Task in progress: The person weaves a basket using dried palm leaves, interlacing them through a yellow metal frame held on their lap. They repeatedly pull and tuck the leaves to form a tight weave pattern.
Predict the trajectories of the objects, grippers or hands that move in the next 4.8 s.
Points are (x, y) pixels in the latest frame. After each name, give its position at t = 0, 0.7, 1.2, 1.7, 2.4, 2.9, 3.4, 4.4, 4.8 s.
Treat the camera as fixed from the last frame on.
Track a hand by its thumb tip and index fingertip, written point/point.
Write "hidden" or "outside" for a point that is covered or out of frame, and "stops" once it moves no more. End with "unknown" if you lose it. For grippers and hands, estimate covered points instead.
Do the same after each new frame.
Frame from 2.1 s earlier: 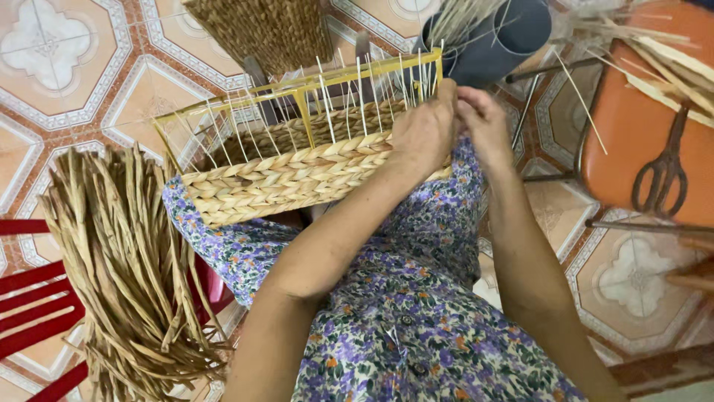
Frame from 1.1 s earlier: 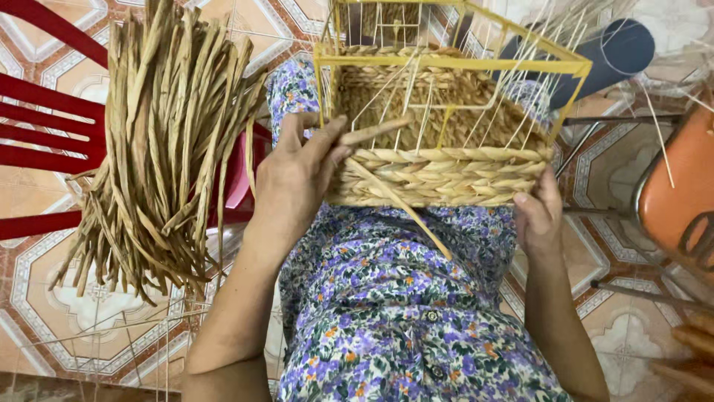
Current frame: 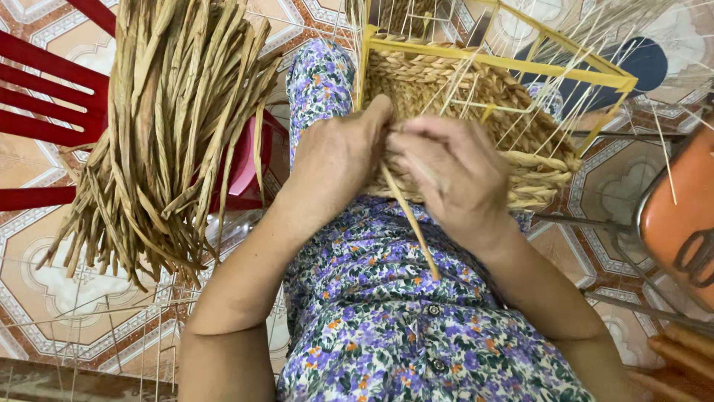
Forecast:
woven basket with yellow metal frame: (474, 123) (443, 116) (451, 102) (462, 102) (456, 101) (470, 107) (482, 105) stops
long dried palm leaf strip: hidden hidden hidden hidden (125, 51) hidden hidden (513, 190) (489, 207)
left hand: (381, 135)/(375, 122) (233, 92)/(236, 83) (210, 118)/(207, 123) (169, 102)/(157, 101) (134, 81)/(152, 77) (364, 177)/(371, 158) (383, 126)/(376, 113) (384, 126)/(374, 120) (411, 144)/(408, 134)
right hand: (397, 163)/(404, 140) (461, 167)/(457, 145) (462, 163)/(456, 151) (461, 167)/(453, 156) (481, 150)/(479, 119) unknown

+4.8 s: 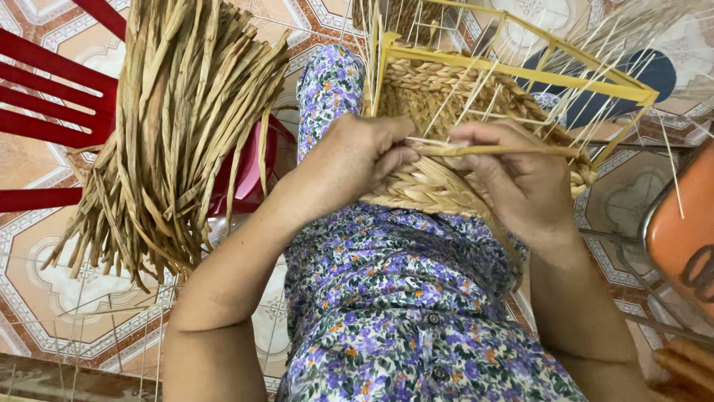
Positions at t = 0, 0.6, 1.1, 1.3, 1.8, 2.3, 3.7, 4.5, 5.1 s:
woven basket with yellow metal frame: (491, 123) (497, 122) (498, 122) (497, 120) (494, 122) (486, 124) (482, 129) (480, 127) (466, 128)
long dried palm leaf strip: (491, 221) (451, 242) (454, 231) (459, 230) (602, 194) (565, 115) (517, 240) (491, 220) (475, 195)
left hand: (414, 156)/(411, 147) (422, 142)/(418, 144) (396, 128)/(393, 112) (430, 148)/(422, 123) (448, 151)/(431, 141) (426, 146)/(415, 139) (455, 158)/(450, 151) (469, 141)/(471, 137) (165, 126)/(166, 123)
right hand: (470, 154)/(456, 134) (446, 164)/(457, 140) (491, 176)/(508, 164) (447, 203)/(482, 160) (472, 191)/(470, 168) (496, 144)/(493, 134) (490, 167)/(491, 128) (488, 171)/(501, 170) (564, 181)/(564, 175)

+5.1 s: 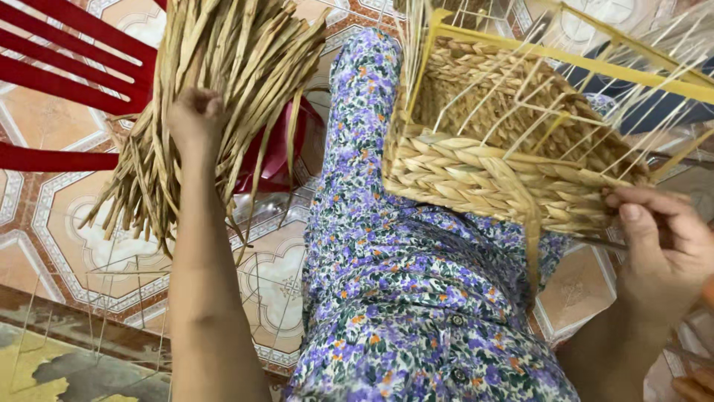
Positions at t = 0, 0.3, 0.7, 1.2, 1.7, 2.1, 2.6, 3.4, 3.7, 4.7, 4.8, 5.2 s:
woven basket with yellow metal frame: (524, 134) (532, 132) (530, 119) (543, 128) (543, 128) (556, 135) (554, 139) (553, 140) (547, 143) (545, 131) stops
long dried palm leaf strip: (529, 212) (529, 212) (529, 212) (529, 212) (529, 212) (556, 239) (561, 264) (555, 210) (697, 156) (451, 96) (460, 105) (533, 137)
long dried palm leaf strip: hidden hidden (188, 52) (578, 225) (617, 291) (598, 255) (567, 193) (620, 200) (606, 208) (568, 205) (574, 211) (584, 220)
left hand: (216, 98)/(217, 96) (231, 112)/(221, 106) (193, 75)/(193, 77) (419, 237)/(424, 229) (484, 225)/(495, 210) (536, 162)/(538, 150) (512, 184)/(506, 178) (531, 198)/(530, 171) (520, 199)/(513, 200) (529, 164)/(534, 158) (539, 158)/(540, 151) (531, 159)/(535, 149)
right hand: (629, 203)/(629, 197) (614, 202)/(613, 194) (609, 202)/(604, 197) (586, 250)/(565, 162) outside (679, 241)/(692, 226) (540, 190)/(552, 169) (563, 222)/(573, 210) (578, 207)/(628, 192) (609, 164)/(619, 141) (619, 173)/(631, 146) (647, 166)/(632, 155)

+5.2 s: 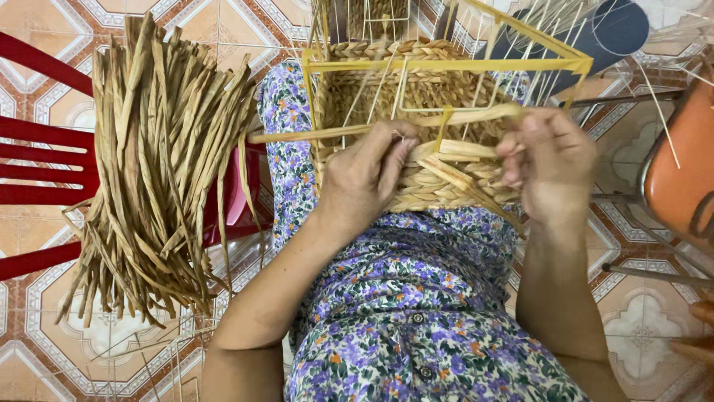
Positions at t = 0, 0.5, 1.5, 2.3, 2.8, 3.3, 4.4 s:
long dried palm leaf strip: (430, 121) (548, 160) (607, 150) (473, 190) (474, 201) (570, 112) (510, 155)
long dried palm leaf strip: (466, 185) (470, 189) (559, 127) (526, 147) (492, 152) (490, 164) (495, 179)
left hand: (411, 144)/(410, 135) (378, 131)/(384, 115) (443, 152)/(435, 144) (438, 153)/(452, 130) (457, 137)/(461, 125) (467, 148)/(450, 142) (447, 122)/(444, 109)
right hand: (522, 119)/(511, 112) (672, 144)/(650, 148) (482, 171)/(481, 158) (489, 189)/(494, 168) (517, 175)/(537, 163) (520, 189)/(521, 174) (532, 172)/(556, 169)

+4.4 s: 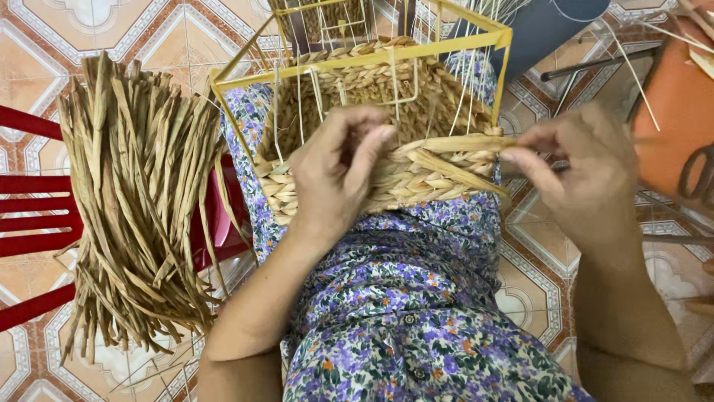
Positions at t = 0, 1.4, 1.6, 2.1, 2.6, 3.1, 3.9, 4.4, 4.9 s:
long dried palm leaf strip: (474, 143) (467, 170) (460, 161) (487, 181) (475, 167) (570, 107) (500, 135) (520, 146) (598, 150)
long dried palm leaf strip: (457, 171) (538, 100) (575, 204) (493, 141) (492, 133) (472, 161) (502, 156) (522, 171) (483, 62)
left hand: (391, 125)/(387, 113) (438, 142)/(431, 137) (451, 138)/(446, 123) (457, 132)/(452, 140) (439, 134)/(431, 92) (455, 140)/(447, 133) (474, 120)/(472, 118) (474, 124)/(470, 120) (482, 166)/(463, 160)
right hand: (492, 159)/(516, 152) (479, 125)/(475, 125) (463, 143)/(468, 144) (497, 153)/(514, 142) (489, 187)/(500, 166) (485, 132)/(480, 114) (522, 144)/(527, 143) (539, 182)/(544, 164) (477, 128)/(473, 110)

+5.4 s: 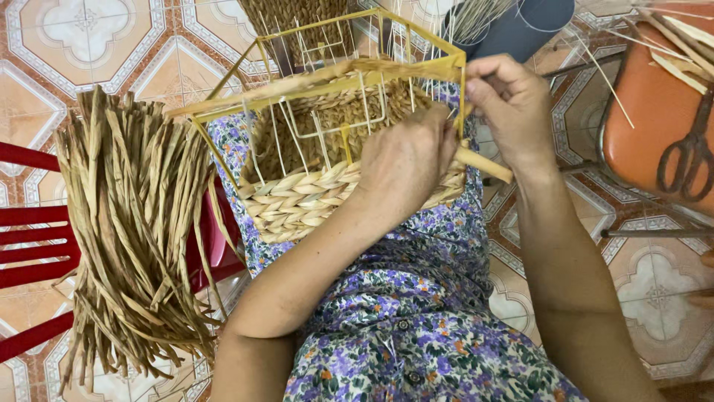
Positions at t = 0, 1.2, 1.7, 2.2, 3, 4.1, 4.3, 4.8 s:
long dried palm leaf strip: (485, 165) (477, 156) (615, 45) (535, 76) (429, 118) (404, 265) (402, 264) (412, 254)
long dried palm leaf strip: (312, 84) (367, 265) (406, 263) (351, 267) (331, 268) (545, 223) (290, 227) (247, 224)
left hand: (450, 128)/(436, 131) (461, 135)/(457, 133) (454, 148)/(454, 139) (446, 127)/(444, 92) (418, 165)/(424, 150) (468, 165)/(457, 151) (426, 181)/(431, 144) (415, 198)/(399, 148)
right hand: (470, 83)/(466, 73) (496, 163)/(492, 140) (463, 124)/(468, 110) (467, 147)/(485, 95) (463, 153)/(471, 124) (452, 114)/(446, 106) (441, 124)/(428, 117) (451, 119)/(451, 108)

